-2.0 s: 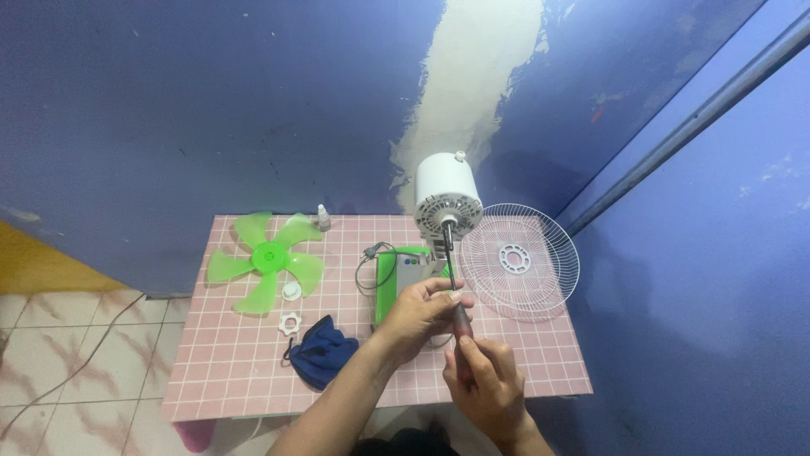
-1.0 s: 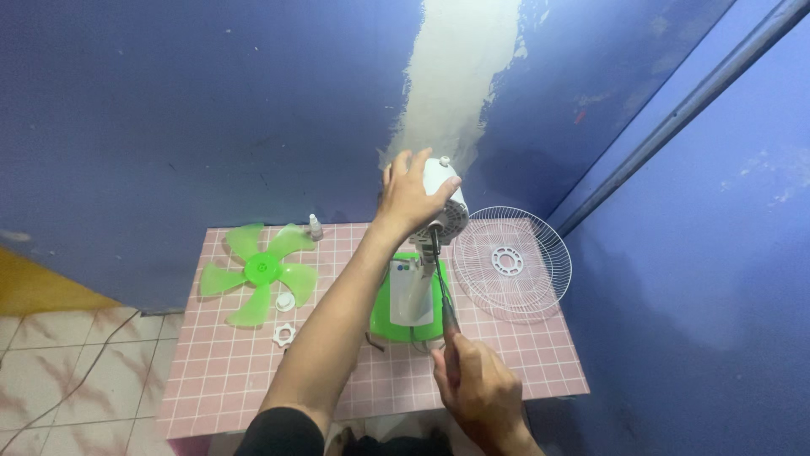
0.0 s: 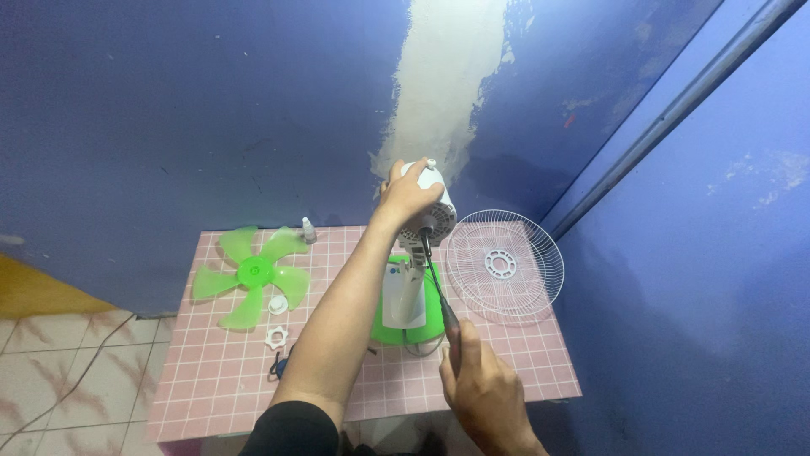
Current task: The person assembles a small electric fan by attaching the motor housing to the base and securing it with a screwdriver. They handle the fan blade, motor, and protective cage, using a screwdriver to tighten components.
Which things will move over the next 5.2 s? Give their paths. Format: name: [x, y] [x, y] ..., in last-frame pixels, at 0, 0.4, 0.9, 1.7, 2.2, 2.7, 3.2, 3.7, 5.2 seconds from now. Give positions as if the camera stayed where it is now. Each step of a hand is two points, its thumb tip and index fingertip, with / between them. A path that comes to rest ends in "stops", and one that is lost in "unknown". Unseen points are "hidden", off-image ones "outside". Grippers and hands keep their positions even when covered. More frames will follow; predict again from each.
left hand: [438, 189]/[424, 159] [437, 188]/[423, 159] [431, 170]/[415, 158] [443, 308]/[456, 303] [445, 311]/[452, 296] [454, 309]/[455, 291] [451, 306]/[452, 286] [449, 313]/[446, 289] [384, 301]/[393, 303]
right hand: [442, 355]/[462, 321] [461, 349]/[465, 321] [459, 350]/[461, 326] [439, 361]/[469, 331] [446, 359]/[460, 333] [448, 360]/[444, 346] [436, 375]/[462, 344] [443, 364]/[464, 341] [481, 348]/[476, 330]

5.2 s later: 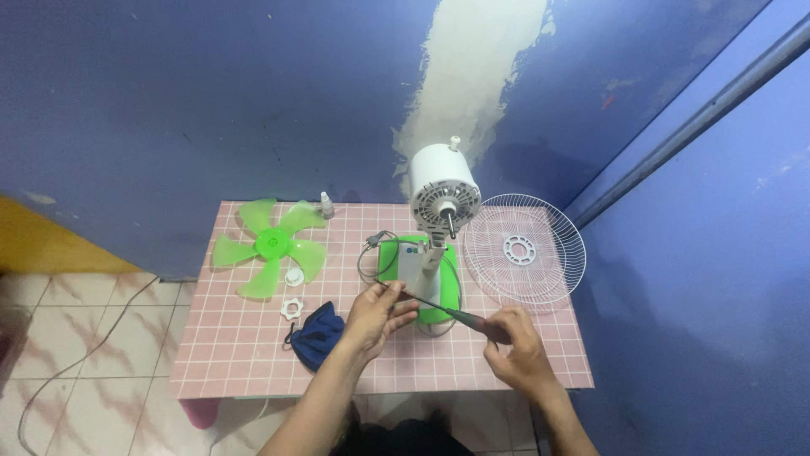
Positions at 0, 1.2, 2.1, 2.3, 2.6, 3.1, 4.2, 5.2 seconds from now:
screwdriver with dark red handle: [458, 315] [429, 343] stops
small metal screw: hidden hidden [450, 233] [446, 228] [446, 229] [444, 230] [456, 240] [359, 314]
left hand: [395, 284]/[404, 287] [375, 337]/[375, 338] [433, 224]/[428, 171] [432, 224]/[428, 173] [429, 221]/[430, 173] [428, 215]/[429, 173] [425, 217]/[421, 174] [360, 310]/[363, 315]
right hand: [490, 340]/[487, 321] [458, 342]/[454, 327] [451, 235]/[453, 226] [450, 234]/[448, 225] [446, 232]/[451, 227] [442, 230]/[452, 227] [455, 241]/[462, 242] [364, 314]/[365, 309]

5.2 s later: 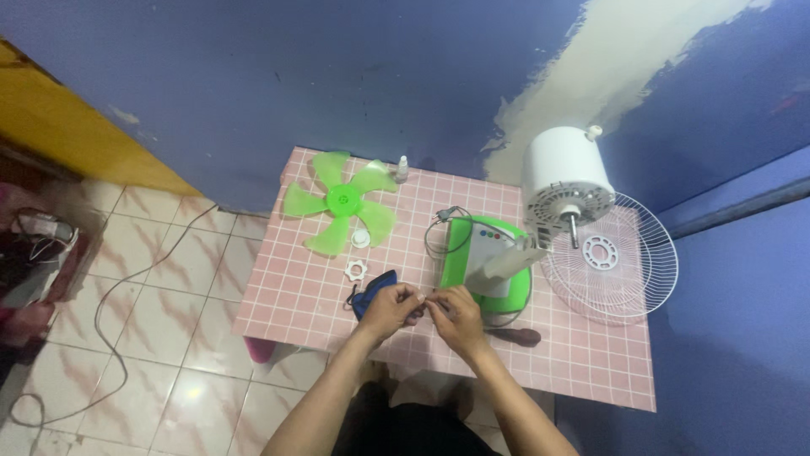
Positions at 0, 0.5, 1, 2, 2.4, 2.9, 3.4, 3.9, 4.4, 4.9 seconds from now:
small metal screw: [424, 301] [397, 266] [391, 263] stops
small metal screw: hidden hidden hidden hidden [555, 206] [558, 210] [558, 215] [500, 266] [453, 296] [409, 267]
left hand: [421, 295]/[422, 300] [392, 268]/[397, 262] [389, 269]/[397, 262] [523, 217]/[515, 211] [529, 206]/[518, 205] [530, 203]/[521, 206] [529, 210]/[521, 211] [486, 269]/[479, 265] [448, 307]/[442, 298] [395, 302]/[390, 278]
right hand: [429, 303]/[431, 298] [398, 267]/[400, 265] [392, 265]/[397, 264] [553, 260]/[559, 255] [580, 229]/[599, 204] [581, 222]/[589, 202] [583, 224]/[589, 208] [511, 279]/[513, 279] [455, 293]/[451, 296] [413, 264]/[414, 263]

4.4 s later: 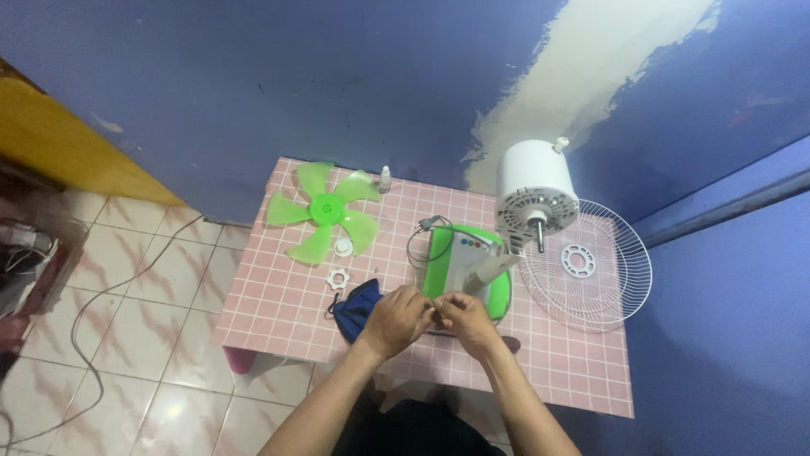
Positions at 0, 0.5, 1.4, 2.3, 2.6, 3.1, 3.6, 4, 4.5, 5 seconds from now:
small metal screw: [433, 303] [394, 275] [380, 274] [378, 268] [378, 267] [376, 279] stops
left hand: [431, 314]/[424, 305] [382, 310]/[377, 287] [376, 316]/[374, 297] [375, 314]/[374, 297] [375, 312]/[373, 296] [374, 313]/[372, 297] [426, 273]/[419, 254] [513, 221]/[512, 198] [520, 210]/[529, 178] [518, 209]/[528, 178]
right hand: [439, 301]/[435, 304] [400, 273]/[401, 272] [390, 279]/[393, 277] [386, 272]/[390, 272] [386, 273]/[388, 271] [404, 281]/[405, 277] [501, 292]/[506, 288] [548, 244]/[555, 240] [539, 230]/[548, 228] [535, 233]/[546, 228]

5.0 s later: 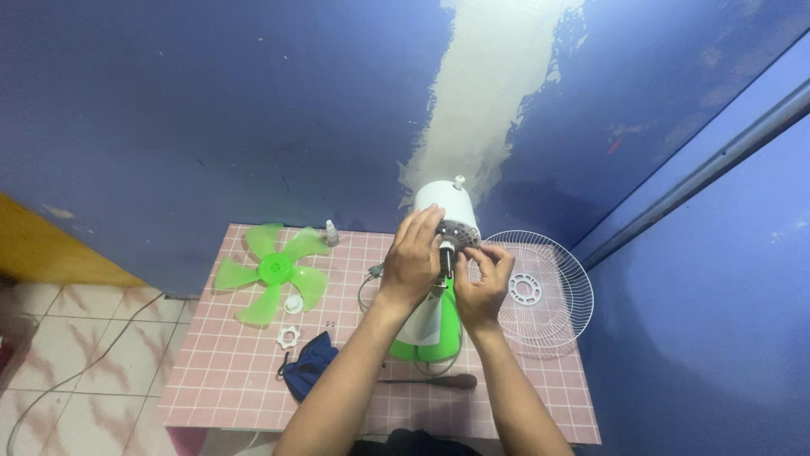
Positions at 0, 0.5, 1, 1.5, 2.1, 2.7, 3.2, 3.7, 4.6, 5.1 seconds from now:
small metal screw: [463, 251] [463, 249] [463, 250] [466, 251] [462, 249] [462, 248] [464, 250] [464, 254] [396, 337] [356, 336]
left hand: [437, 238]/[439, 209] [437, 237]/[439, 208] [437, 238]/[438, 210] [436, 239]/[437, 211] [436, 239]/[437, 211] [436, 238]/[437, 211] [435, 239]/[437, 211] [435, 238]/[437, 211] [392, 328]/[401, 335] [347, 342]/[352, 342]
right hand: [460, 257]/[468, 251] [461, 251]/[467, 251] [461, 252]/[469, 251] [464, 254]/[470, 254] [461, 253]/[469, 252] [461, 250]/[465, 251] [462, 251]/[468, 252] [462, 256]/[468, 256] [394, 339]/[400, 330] [357, 338]/[359, 331]

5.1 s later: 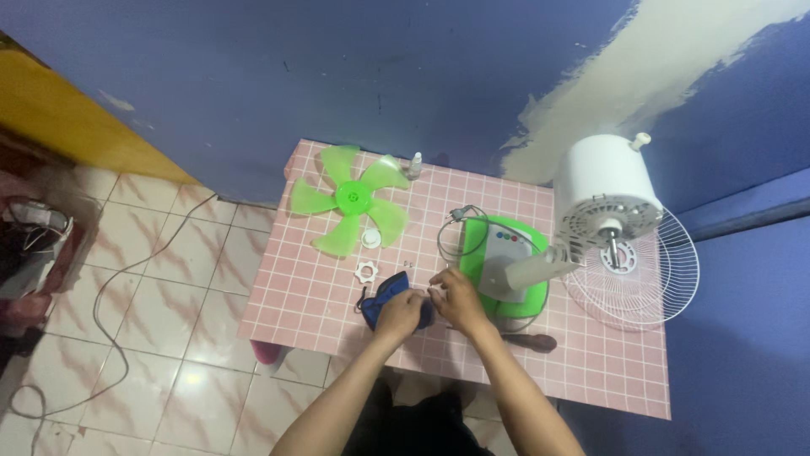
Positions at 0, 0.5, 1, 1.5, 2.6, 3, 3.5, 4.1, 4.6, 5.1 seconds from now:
small metal screw: [430, 288] [416, 264] [416, 265] hidden hidden hidden hidden [411, 267] stops
small metal screw: hidden hidden hidden hidden [621, 203] [632, 205] [611, 214] [467, 282] [398, 262] [393, 264]
left hand: [422, 293]/[423, 292] [410, 316]/[407, 292] [407, 314]/[405, 296] [427, 290]/[418, 272] [610, 217]/[612, 208] [625, 227]/[622, 209] [603, 219]/[602, 209] [468, 289]/[465, 276] [396, 274]/[396, 264] [393, 270]/[392, 260]
right hand: [431, 290]/[433, 283] [416, 267]/[420, 263] [415, 270]/[420, 263] [448, 290]/[450, 283] [622, 225]/[634, 201] [625, 225]/[636, 202] [620, 235]/[640, 210] [520, 306]/[524, 303] [454, 322]/[456, 314] [436, 327]/[438, 321]

